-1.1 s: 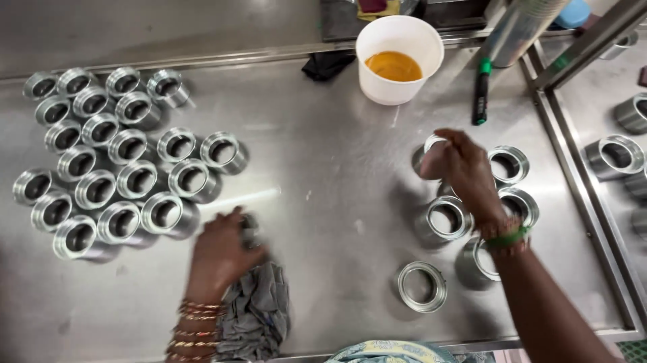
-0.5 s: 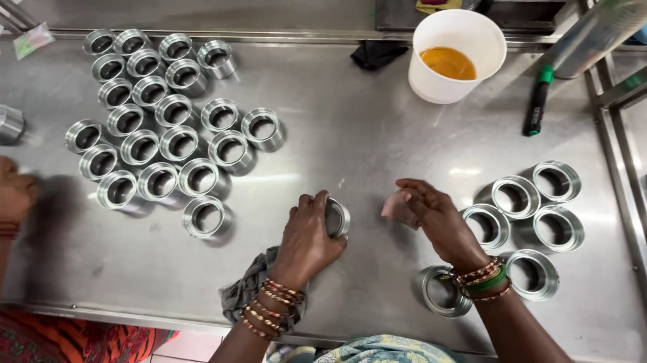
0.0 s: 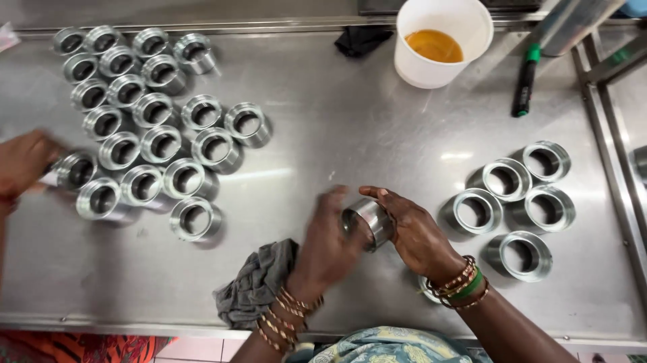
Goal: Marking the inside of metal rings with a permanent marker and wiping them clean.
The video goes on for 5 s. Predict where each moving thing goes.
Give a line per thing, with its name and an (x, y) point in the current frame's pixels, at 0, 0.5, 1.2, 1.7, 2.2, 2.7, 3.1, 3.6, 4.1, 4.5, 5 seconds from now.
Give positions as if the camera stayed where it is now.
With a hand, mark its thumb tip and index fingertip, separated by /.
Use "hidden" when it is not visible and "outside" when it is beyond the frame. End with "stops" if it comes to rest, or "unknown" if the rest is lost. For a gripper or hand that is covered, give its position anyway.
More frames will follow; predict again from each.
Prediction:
shiny metal ring: (368, 223) (231, 187) stops
shiny metal ring: (474, 212) (486, 207) (372, 224) (298, 188) (253, 155) stops
shiny metal ring: (503, 180) (503, 180) (503, 180) (500, 183) (354, 204) (383, 221) (347, 176) (283, 130) stops
shiny metal ring: (544, 162) (544, 162) (544, 162) (544, 162) (544, 162) (544, 162) (544, 162) (399, 206) (375, 211) (359, 211) (255, 226)
shiny metal ring: (435, 287) (435, 287) (435, 287) (435, 287) (435, 287) (435, 287) (435, 287) (435, 287) (435, 287) (435, 287) (381, 233)
small pink pad: (387, 220) (441, 211) (374, 226) (487, 183) (404, 191) (378, 215) (458, 173) (408, 208) (368, 219) (393, 214) (398, 228)
left hand: (371, 217)/(348, 195) (329, 210)/(307, 160) (372, 219)/(350, 220) (306, 204)/(290, 162) (359, 233)/(353, 178) (378, 210)/(353, 203) (363, 197)/(348, 152) (405, 234)/(395, 177) (388, 229)/(365, 192) (373, 234)/(357, 189) (386, 260)/(381, 209)
right hand: (389, 192)/(361, 194) (453, 195)/(433, 189) (380, 201)/(360, 202) (505, 166)/(499, 144) (415, 176)/(402, 161) (393, 190)/(368, 192) (482, 159)/(476, 137) (428, 184)/(403, 173) (387, 188)/(363, 189) (409, 202)/(388, 193) (410, 211)/(385, 211)

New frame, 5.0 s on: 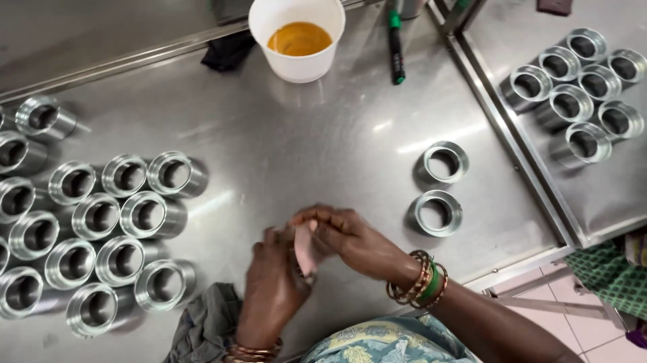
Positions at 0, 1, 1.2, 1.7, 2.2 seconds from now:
shiny metal ring: (299, 252) (187, 239) (158, 260) stops
shiny metal ring: (443, 163) (427, 175) (376, 195) (297, 235) (288, 225)
small pink pad: (305, 247) (423, 163) (364, 194) (295, 241) (357, 215)
left hand: (313, 276)/(294, 227) (235, 254)/(207, 209) (310, 243)/(265, 188) (307, 257)/(279, 215) (311, 239)/(282, 202)
right hand: (309, 227)/(290, 233) (433, 144)/(418, 137) (371, 174)/(352, 169) (301, 211)/(282, 208) (365, 204)/(346, 193)

